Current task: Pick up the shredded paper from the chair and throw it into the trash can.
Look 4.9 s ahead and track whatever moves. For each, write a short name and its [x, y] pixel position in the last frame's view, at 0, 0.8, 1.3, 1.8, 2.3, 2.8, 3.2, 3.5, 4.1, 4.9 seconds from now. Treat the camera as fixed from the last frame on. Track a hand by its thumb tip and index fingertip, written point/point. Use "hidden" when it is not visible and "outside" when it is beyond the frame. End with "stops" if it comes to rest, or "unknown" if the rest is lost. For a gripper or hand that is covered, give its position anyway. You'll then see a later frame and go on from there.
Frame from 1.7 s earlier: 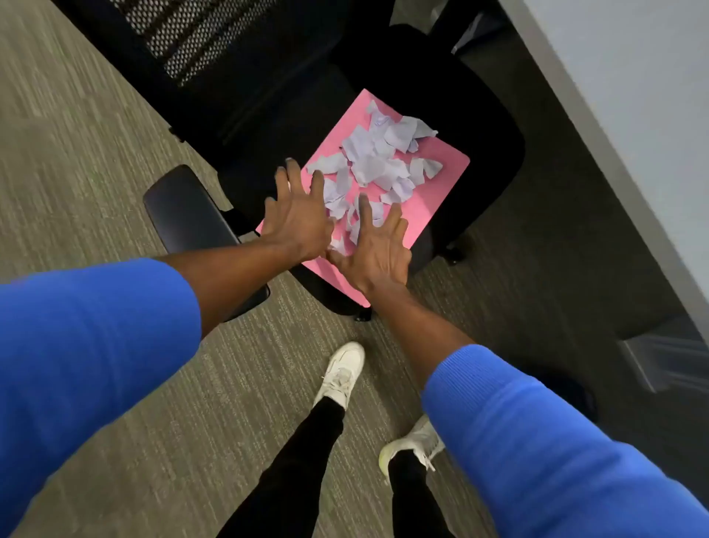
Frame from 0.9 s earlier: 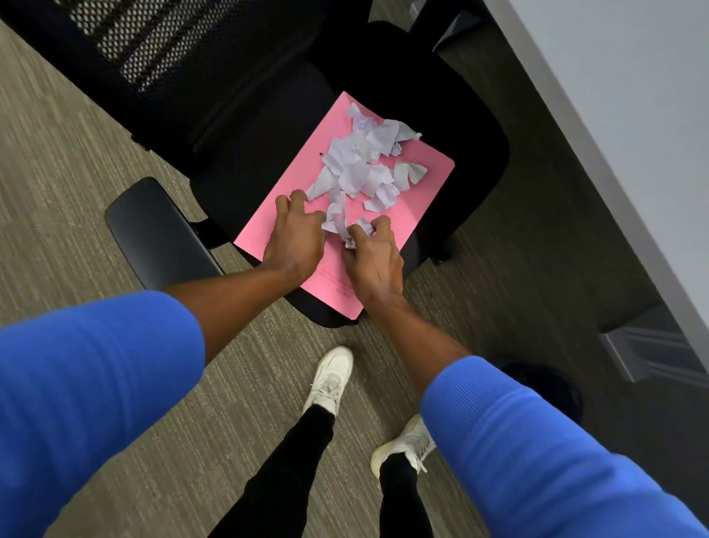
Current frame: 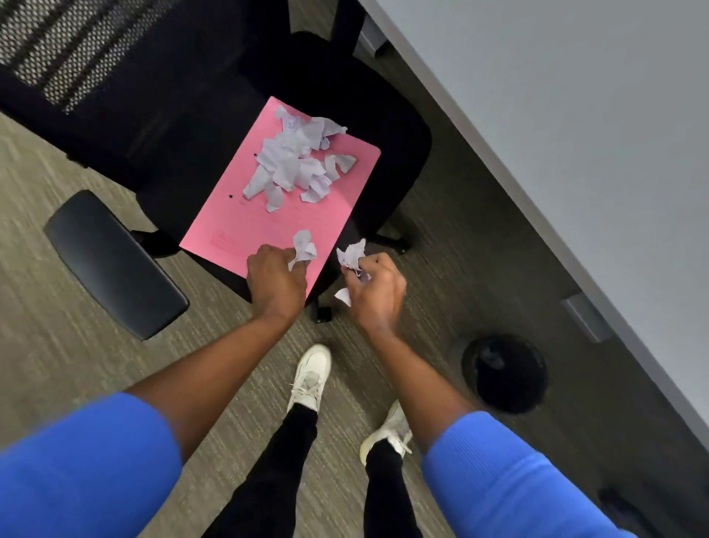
bunch of white paper scraps: [302, 247] [495, 373] [522, 378] [511, 377] hidden hidden hidden hidden hidden hidden
bunch of white paper scraps: [352, 261] [536, 396] [549, 387] [526, 367] hidden hidden hidden hidden hidden hidden
bunch of white paper scraps: [277, 166] [277, 166] [277, 166] [277, 166] [277, 166] [277, 166] [277, 166] [287, 160] [291, 183] [360, 259]
bunch of white paper scraps: [322, 177] [322, 177] [322, 177] [322, 177] [322, 177] [322, 177] [322, 177] [315, 176] [312, 190] [412, 282]
left hand: [302, 258]/[294, 267] [497, 383]/[483, 369] [528, 390]/[509, 369] [513, 397]/[498, 386] [463, 358]/[452, 352] [367, 266]/[361, 266] [295, 210]/[273, 145] [293, 196]/[290, 143] [269, 187]/[270, 176] [348, 256]/[345, 259]
right hand: [349, 271]/[351, 271] [528, 400]/[530, 398] [545, 396]/[541, 398] [538, 395]/[536, 391] [496, 366]/[494, 356] [403, 283]/[418, 266] [325, 209]/[344, 154] [303, 196]/[306, 144] [307, 190]/[306, 187] [410, 290]/[406, 281]

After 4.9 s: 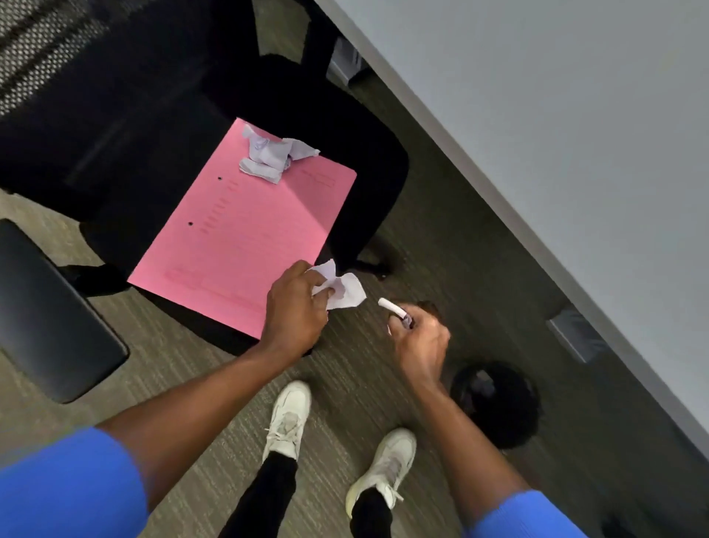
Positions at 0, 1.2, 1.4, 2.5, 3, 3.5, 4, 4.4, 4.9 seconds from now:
bunch of white paper scraps: [338, 288] [502, 412] [504, 402] hidden hidden hidden hidden hidden hidden
bunch of white paper scraps: [395, 312] [518, 417] [513, 414] hidden hidden hidden hidden hidden hidden
bunch of white paper scraps: [263, 155] [263, 155] [263, 155] [263, 155] [271, 157] [263, 167] [274, 193] [346, 245] [463, 342]
bunch of white paper scraps: [296, 150] [296, 150] [296, 150] [296, 150] [296, 150] [282, 163] [317, 197] [399, 273] [486, 367]
left hand: [325, 287]/[321, 290] [496, 420]/[486, 410] [510, 429]/[495, 407] [379, 295]/[371, 297] [275, 188]/[247, 125] [264, 171]/[264, 160] [256, 184]/[262, 181] [339, 244]/[345, 240] [469, 338]/[471, 332]
right hand: [394, 322]/[390, 311] [519, 420]/[522, 417] [518, 418]/[526, 409] [425, 311]/[437, 282] [314, 205]/[326, 156] [278, 169]/[266, 153] [320, 201]/[308, 197] [389, 279]/[387, 261] [479, 373]/[477, 358]

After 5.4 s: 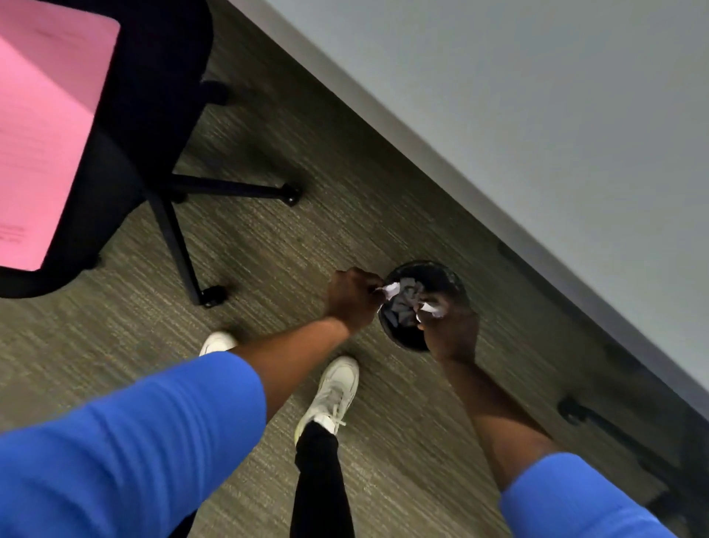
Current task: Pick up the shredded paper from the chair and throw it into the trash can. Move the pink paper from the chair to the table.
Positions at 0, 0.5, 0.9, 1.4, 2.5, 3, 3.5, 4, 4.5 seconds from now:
bunch of white paper scraps: [390, 291] [415, 308] [405, 299] hidden hidden hidden hidden hidden hidden
pink paper folder: [39, 128] [39, 128] [39, 128] [39, 128] [39, 128] [15, 148] outside outside hidden
left hand: [393, 284]/[379, 297] [423, 318]/[409, 310] [411, 323]/[406, 326] [348, 294]/[342, 293] outside outside outside outside unknown
right hand: [420, 310]/[424, 298] [437, 319]/[439, 305] [431, 328]/[436, 315] [381, 309]/[388, 298] [25, 206]/[72, 178] [52, 222]/[88, 191] [10, 230]/[38, 155] outside unknown

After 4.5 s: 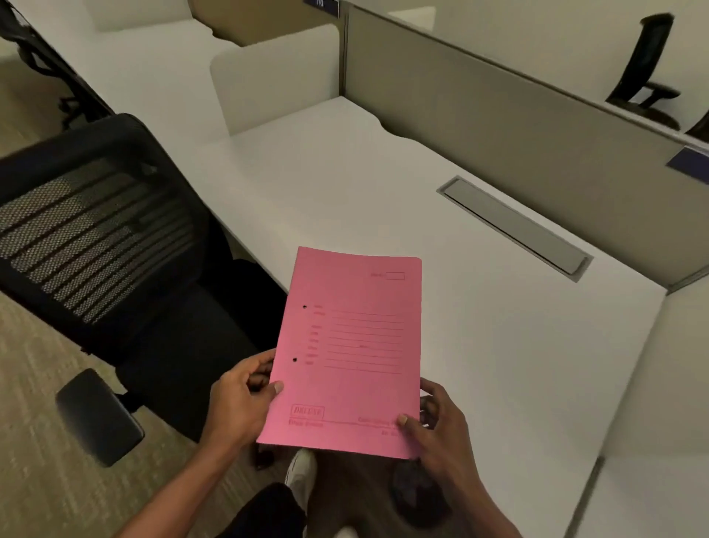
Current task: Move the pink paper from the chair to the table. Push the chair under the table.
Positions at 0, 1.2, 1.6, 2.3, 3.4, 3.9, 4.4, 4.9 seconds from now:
pink paper folder: [350, 349] [385, 203] [402, 184] [412, 176] [405, 174] stops
left hand: [280, 382]/[275, 349] [332, 206]/[338, 191] [357, 181]/[363, 170] [374, 168]/[377, 157] [357, 172]/[353, 178] [314, 236]/[312, 243] [248, 314]/[244, 316] [226, 397]/[215, 405]
right hand: [394, 410]/[412, 379] [402, 241]/[409, 218] [413, 217]/[424, 202] [416, 200]/[426, 191] [411, 214]/[418, 212] [376, 265]/[379, 265] [337, 320]/[339, 320] [316, 394]/[319, 390]

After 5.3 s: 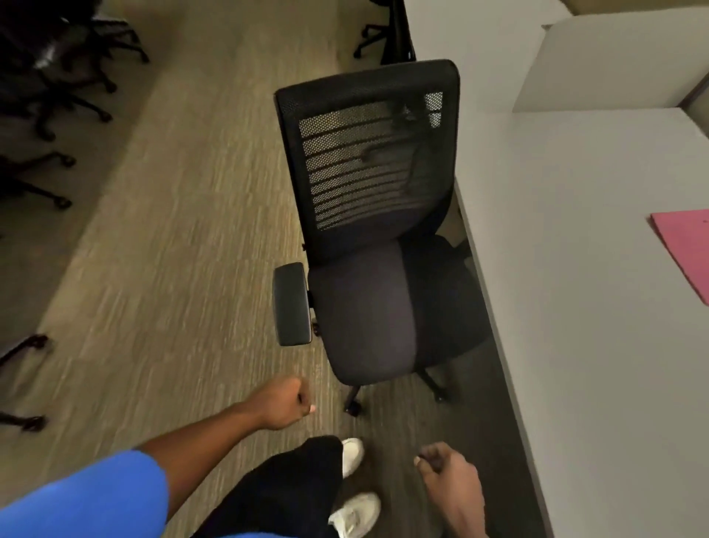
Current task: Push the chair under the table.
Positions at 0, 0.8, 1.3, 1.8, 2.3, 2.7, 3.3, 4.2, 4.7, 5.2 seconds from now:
black mesh-back office chair: [377, 242] [377, 242] [374, 234] [362, 244] [343, 255] [327, 261] [310, 261] [343, 278] [371, 290] [406, 306]
left hand: [314, 407]/[304, 410] [274, 177]/[264, 180] [288, 142]/[292, 157] [280, 175]/[284, 173] [255, 227]/[257, 229] [225, 264]/[231, 255] [226, 112]/[246, 127] [301, 144]/[293, 124] [340, 155]/[333, 133] [395, 182]/[384, 153]
right hand: [416, 458]/[421, 459] [287, 316]/[310, 312] [267, 316]/[309, 293] [283, 342]/[319, 316] [312, 365]/[341, 343] [250, 309]/[297, 289] [204, 265]/[246, 249] [270, 279]/[303, 271] [319, 297]/[351, 288] [380, 332]/[418, 321]

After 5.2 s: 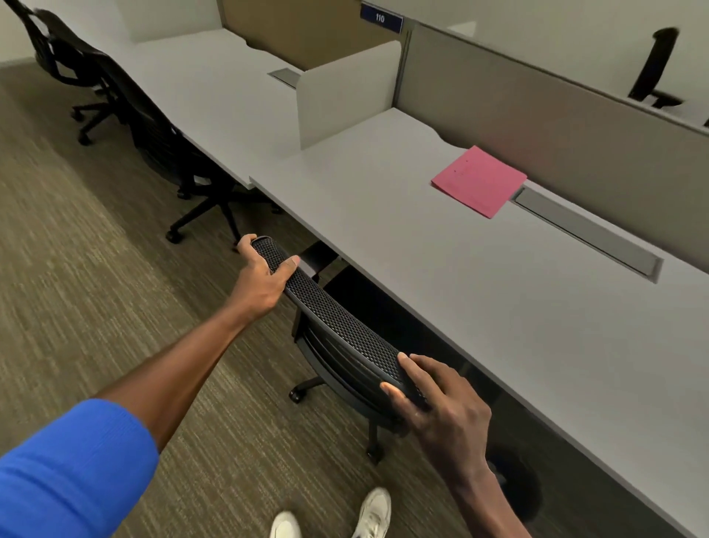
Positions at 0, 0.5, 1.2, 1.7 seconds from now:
black mesh-back office chair: [346, 346] [403, 332] [408, 322] [401, 318]
left hand: [295, 259]/[264, 240] [346, 251]/[312, 235] [361, 241]/[348, 210] [361, 241]/[350, 231]
right hand: [391, 387]/[407, 356] [444, 369]/[455, 339] [464, 347]/[481, 326] [465, 344]/[480, 329]

